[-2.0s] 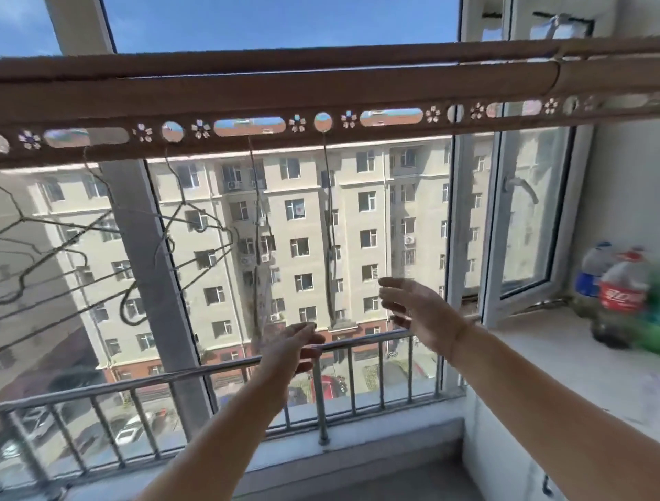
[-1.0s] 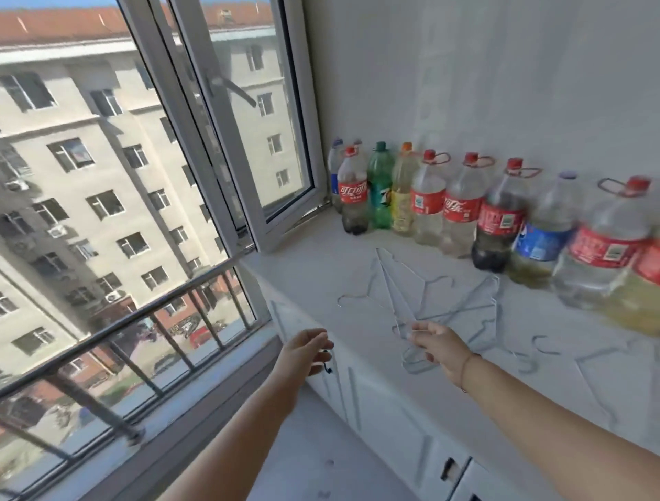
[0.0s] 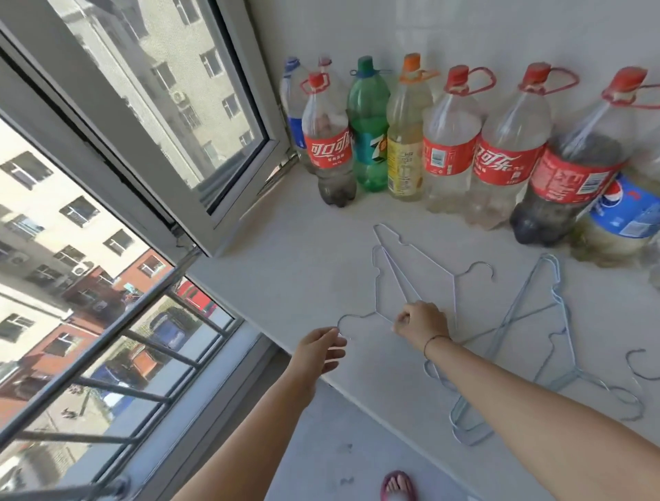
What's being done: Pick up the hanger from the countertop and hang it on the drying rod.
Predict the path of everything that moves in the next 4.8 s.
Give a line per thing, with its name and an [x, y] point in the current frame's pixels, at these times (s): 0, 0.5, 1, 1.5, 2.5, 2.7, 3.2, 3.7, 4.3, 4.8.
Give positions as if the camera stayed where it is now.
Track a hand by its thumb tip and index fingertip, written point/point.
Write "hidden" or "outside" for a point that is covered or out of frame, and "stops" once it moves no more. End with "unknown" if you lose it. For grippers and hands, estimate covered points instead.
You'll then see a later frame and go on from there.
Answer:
gray wire hanger: [394, 308] [403, 296] [392, 305] [333, 301] [362, 297] [370, 289] [364, 333] outside hidden hidden
pink wire hanger: [425, 281] [425, 281] [425, 281] [414, 299] [406, 306] [397, 311] [400, 323] [451, 470] outside hidden
left hand: [337, 331]/[342, 333] [325, 266]/[335, 261] [370, 276]/[378, 282] [344, 288]/[350, 291] [373, 284]/[371, 284] [387, 286]/[381, 283] [397, 313]/[384, 303] outside unknown
right hand: [400, 324]/[398, 325] [410, 296]/[410, 295] [458, 261]/[456, 260] [450, 305]/[450, 307] [403, 282]/[399, 279] [385, 277]/[387, 272] [400, 282]/[410, 280] [490, 401]/[473, 393] outside unknown

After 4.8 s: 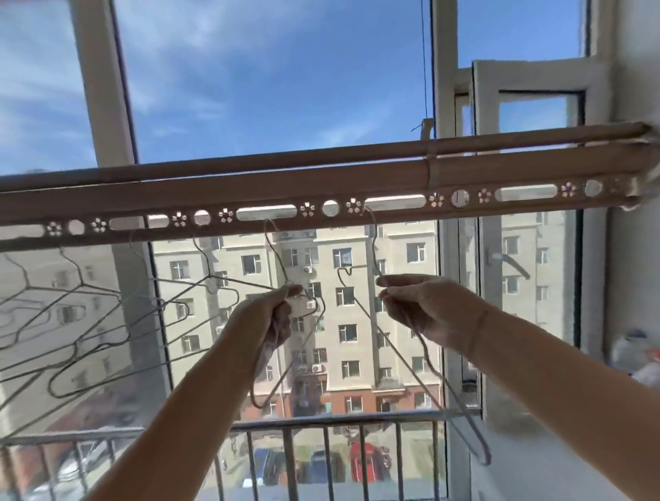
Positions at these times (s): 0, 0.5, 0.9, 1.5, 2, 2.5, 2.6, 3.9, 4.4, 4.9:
gray wire hanger: [287, 325] [272, 307] stops
pink wire hanger: [402, 336] [354, 314] [354, 314] [363, 325] stops
left hand: [285, 289]/[300, 292] [273, 271]/[290, 274] [276, 276]/[292, 281] [301, 402]/[306, 399] outside outside outside outside outside outside
right hand: [387, 297]/[373, 285] [342, 279]/[335, 271] [343, 283]/[337, 279] [407, 384]/[411, 376] outside outside outside unknown

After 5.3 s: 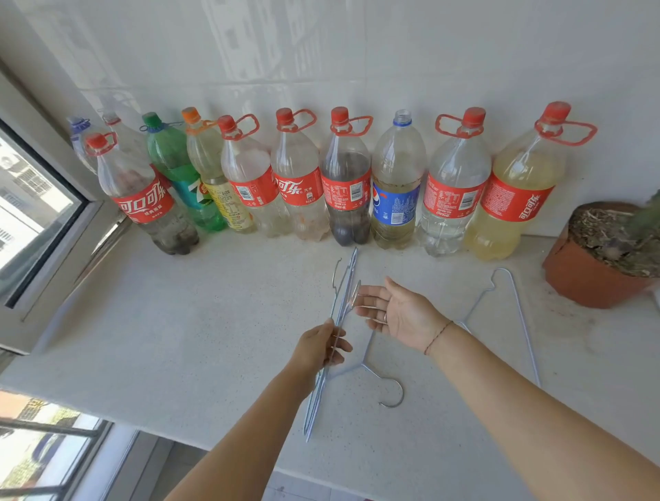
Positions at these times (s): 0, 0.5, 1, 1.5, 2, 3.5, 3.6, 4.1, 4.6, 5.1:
blue-green wire hanger: [330, 336] [286, 356] [202, 422] outside hidden hidden hidden hidden hidden hidden
light blue wire hanger: [338, 331] [308, 350] [295, 399] [225, 448] outside outside stops
pale blue wire hanger: [353, 351] [353, 351] [353, 351] [353, 351] [353, 351] [353, 351] [353, 351] [353, 351] [353, 351] [337, 342]
left hand: [330, 320]/[346, 336] [297, 311]/[309, 330] [195, 354]/[230, 355] outside unknown
right hand: [381, 280]/[355, 291] [331, 294]/[324, 284] [296, 342]/[292, 336] [192, 412]/[199, 413] unknown

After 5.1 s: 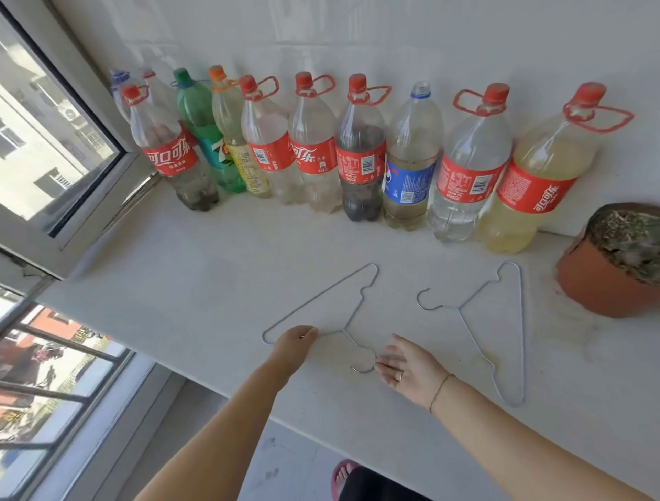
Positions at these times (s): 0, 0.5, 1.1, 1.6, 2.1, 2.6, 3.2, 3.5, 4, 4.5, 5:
pale blue wire hanger: [330, 310] [326, 310] [358, 323] [375, 312] [364, 310] [358, 303] [241, 253] [59, 221] outside outside outside
lavender wire hanger: [495, 322] [495, 322] [495, 322] [495, 322] [491, 314] [452, 322] [332, 226] [168, 177] hidden outside outside
left hand: [315, 328]/[316, 328] [314, 319]/[319, 319] [339, 282]/[334, 275] [357, 302]/[376, 302] [364, 308]/[382, 309] [353, 297]/[369, 294] [216, 232]/[235, 220] outside unknown
right hand: [388, 334]/[381, 349] [378, 305]/[357, 319] [354, 299]/[344, 305] [423, 298]/[420, 297] [458, 322]/[464, 328] [442, 304]/[439, 301] [299, 199]/[282, 198] [110, 121]/[82, 123] unknown

